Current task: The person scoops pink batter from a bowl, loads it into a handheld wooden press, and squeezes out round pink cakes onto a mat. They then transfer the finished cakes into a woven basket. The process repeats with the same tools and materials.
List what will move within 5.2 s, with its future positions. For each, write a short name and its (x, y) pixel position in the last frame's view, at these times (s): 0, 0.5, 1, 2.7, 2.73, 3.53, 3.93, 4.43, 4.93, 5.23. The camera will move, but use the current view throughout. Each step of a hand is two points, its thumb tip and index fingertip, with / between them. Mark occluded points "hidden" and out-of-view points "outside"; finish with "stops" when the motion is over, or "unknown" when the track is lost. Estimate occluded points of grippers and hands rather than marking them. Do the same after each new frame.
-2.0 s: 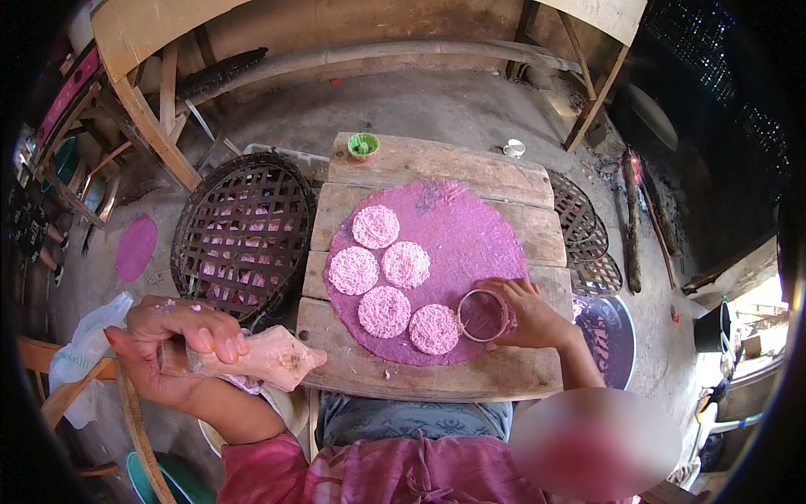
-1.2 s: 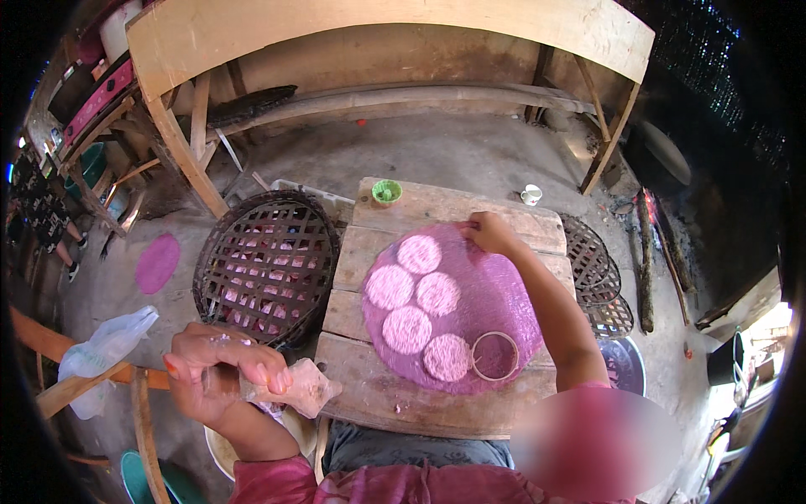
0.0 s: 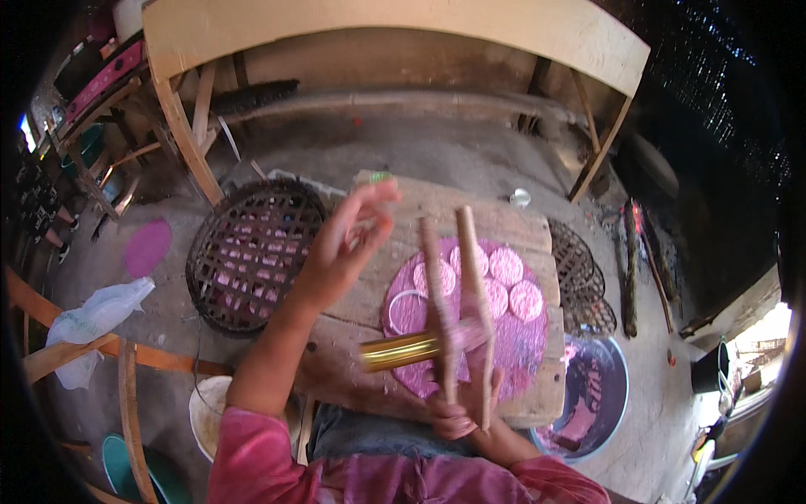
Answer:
wooden press half with brass cylinder: (437, 335) (495, 300) (474, 306) (472, 317) (472, 317) (474, 313) (490, 310) (483, 315) (437, 305) (423, 281)
wooden press half with plunger: (477, 321) (509, 308) (495, 316) (496, 325) (496, 325) (498, 321) (506, 330) (504, 331) (471, 259) (441, 253)
left hand: (391, 222)/(388, 177) (449, 303)/(471, 284) (429, 325)/(449, 308) (430, 351)/(439, 318) (430, 351)/(440, 318) (421, 336)/(431, 309) (278, 356)/(268, 346) (288, 351)/(280, 339) (342, 164)/(425, 177) (335, 187)/(372, 192)
right hand: (494, 368)/(436, 387) (509, 347)/(484, 329) (479, 344)/(465, 346) (478, 362)/(460, 350) (478, 363)/(459, 350) (478, 360)/(458, 346) (485, 364)/(471, 345) (499, 353)/(463, 358) (526, 308)/(461, 338) (483, 251)/(463, 312)

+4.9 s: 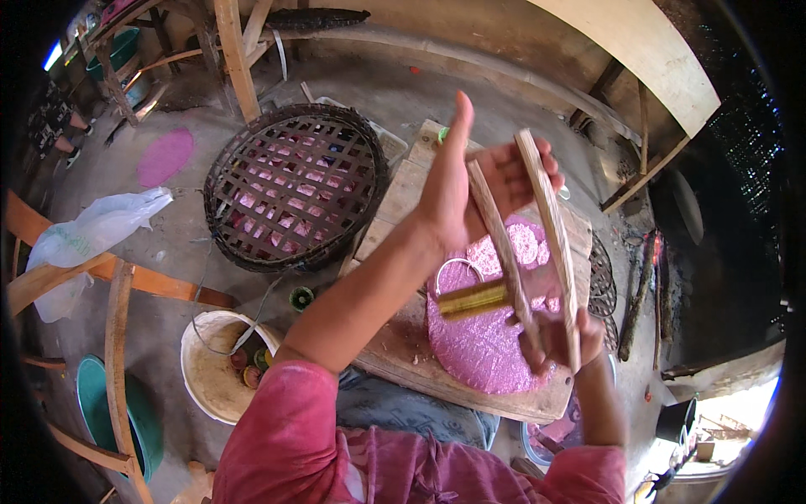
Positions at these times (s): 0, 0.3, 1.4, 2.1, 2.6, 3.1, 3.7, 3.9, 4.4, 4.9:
metal ring mold: (458, 282) (458, 282) (458, 282) (458, 282) (458, 282) (458, 282) (461, 284) (485, 286) (498, 306) (502, 302)
wooden press half with brass cylinder: (511, 286) (491, 255) (478, 276) (491, 259) (468, 261) (449, 268) (383, 288) (388, 278) (387, 276) (410, 309)
wooden press half with plunger: (558, 249) (517, 232) (492, 261) (507, 241) (483, 248) (457, 296) (403, 323) (405, 313) (400, 306) (428, 333)
left hand: (458, 107)/(540, 152) (416, 129)/(461, 146) (414, 177)/(441, 188) (427, 158)/(453, 168) (419, 157)/(438, 172) (311, 57)/(349, 182) (189, 287)/(383, 360) (185, 291)/(384, 357) (189, 244)/(344, 348) (189, 160)/(321, 270)
right hand: (588, 311)/(506, 322) (558, 242)/(515, 296) (531, 273)/(524, 324) (542, 260)/(537, 308) (514, 272)/(509, 315) (501, 293)/(513, 266) (445, 306)/(481, 283) (470, 303)/(508, 281) (485, 335)/(517, 295) (424, 384)/(437, 336)

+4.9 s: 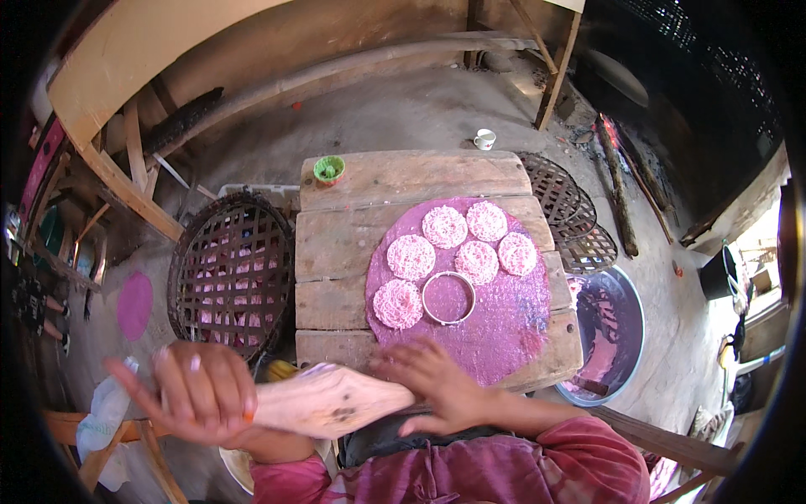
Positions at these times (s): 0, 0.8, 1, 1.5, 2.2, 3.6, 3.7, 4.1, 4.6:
wooden press half with brass cylinder: (300, 388) (415, 392) (428, 349) (336, 369) (146, 370) (177, 340) stops
wooden press half with plunger: (327, 401) (443, 396) (510, 372) (567, 324) (294, 386) (297, 377) stops
left hand: (108, 365)/(193, 405) (466, 399)/(467, 365) (463, 411)/(476, 366) (359, 375)/(350, 359) (157, 359)/(177, 361) (185, 329)/(198, 337) stops
right hand: (401, 415)/(394, 366) (455, 376)/(421, 326) (403, 478)/(365, 449) (639, 248)/(639, 247) (435, 349)/(415, 334) (357, 393)/(330, 392) (356, 390)/(338, 385) (349, 394)/(339, 385) (369, 373)/(364, 369)

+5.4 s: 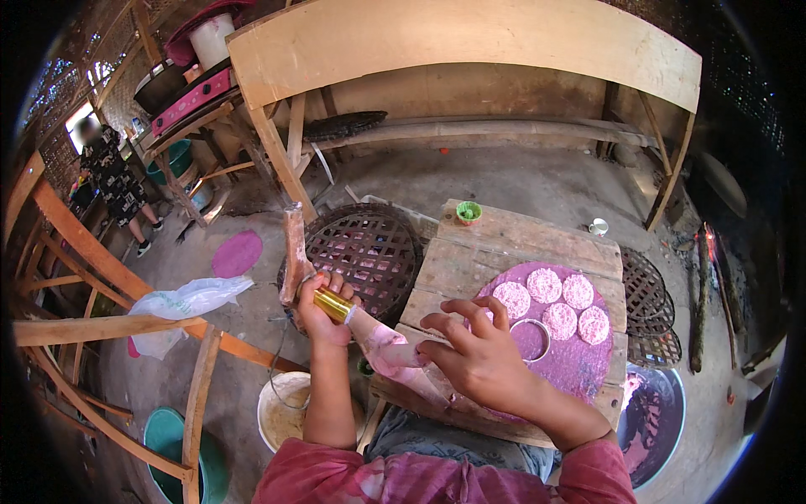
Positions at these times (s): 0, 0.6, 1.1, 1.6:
right hand: (441, 362)/(429, 350) (464, 375)/(468, 368) (457, 368)/(429, 347) (452, 371)/(421, 350)

